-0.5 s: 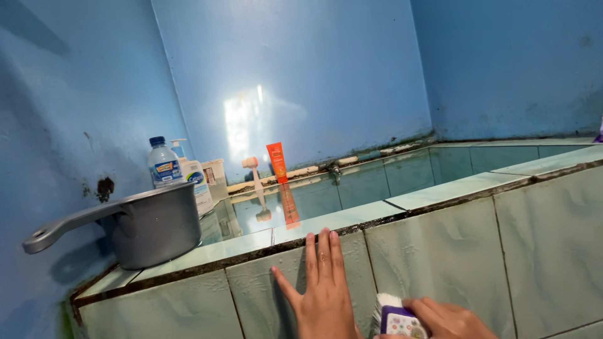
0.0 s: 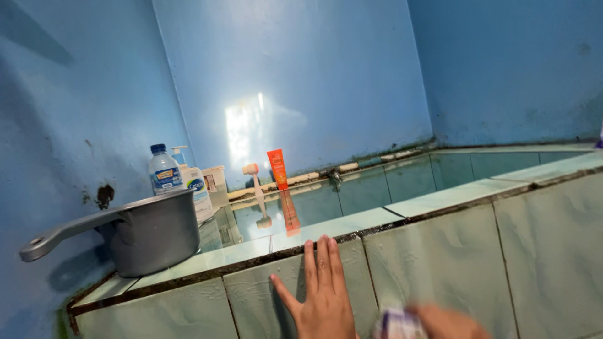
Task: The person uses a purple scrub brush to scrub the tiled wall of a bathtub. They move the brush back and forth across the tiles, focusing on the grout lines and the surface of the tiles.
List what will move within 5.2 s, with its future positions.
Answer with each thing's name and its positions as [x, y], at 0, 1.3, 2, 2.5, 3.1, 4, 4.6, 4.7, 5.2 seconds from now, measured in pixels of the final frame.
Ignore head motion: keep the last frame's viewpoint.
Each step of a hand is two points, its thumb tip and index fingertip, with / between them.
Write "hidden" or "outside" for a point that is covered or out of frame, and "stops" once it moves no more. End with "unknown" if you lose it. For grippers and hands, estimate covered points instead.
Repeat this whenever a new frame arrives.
purple and white scrub brush: [399, 326] [389, 280] hidden hidden [433, 263] [458, 237] [445, 239] [416, 245] [420, 243]
left hand: [344, 303]/[326, 236] [346, 317]/[331, 230] [343, 311]/[330, 227] [351, 310]/[334, 230] [343, 260]/[334, 230] [338, 259]/[341, 223] [366, 281]/[360, 215] [366, 278]/[360, 213] [376, 272]/[363, 210]
right hand: [399, 321]/[366, 293] [388, 305]/[375, 265] outside/[385, 332] [415, 327]/[394, 297] [419, 265]/[425, 225] [432, 243]/[443, 209] [417, 247]/[427, 209] [396, 255]/[403, 214] [402, 247]/[417, 215]

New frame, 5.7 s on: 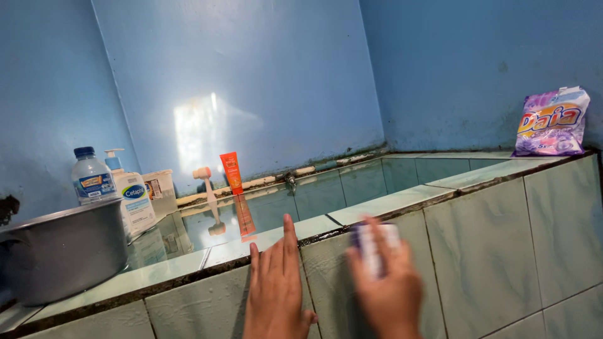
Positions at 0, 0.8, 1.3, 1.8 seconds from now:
purple and white scrub brush: [376, 248] [323, 307] outside outside
left hand: [313, 309]/[282, 216] [288, 283]/[288, 217] [287, 286]/[292, 217] [292, 282]/[298, 226]
right hand: [348, 250]/[364, 215] [320, 313]/[315, 287] [334, 331]/[336, 311] [361, 331]/[361, 295]

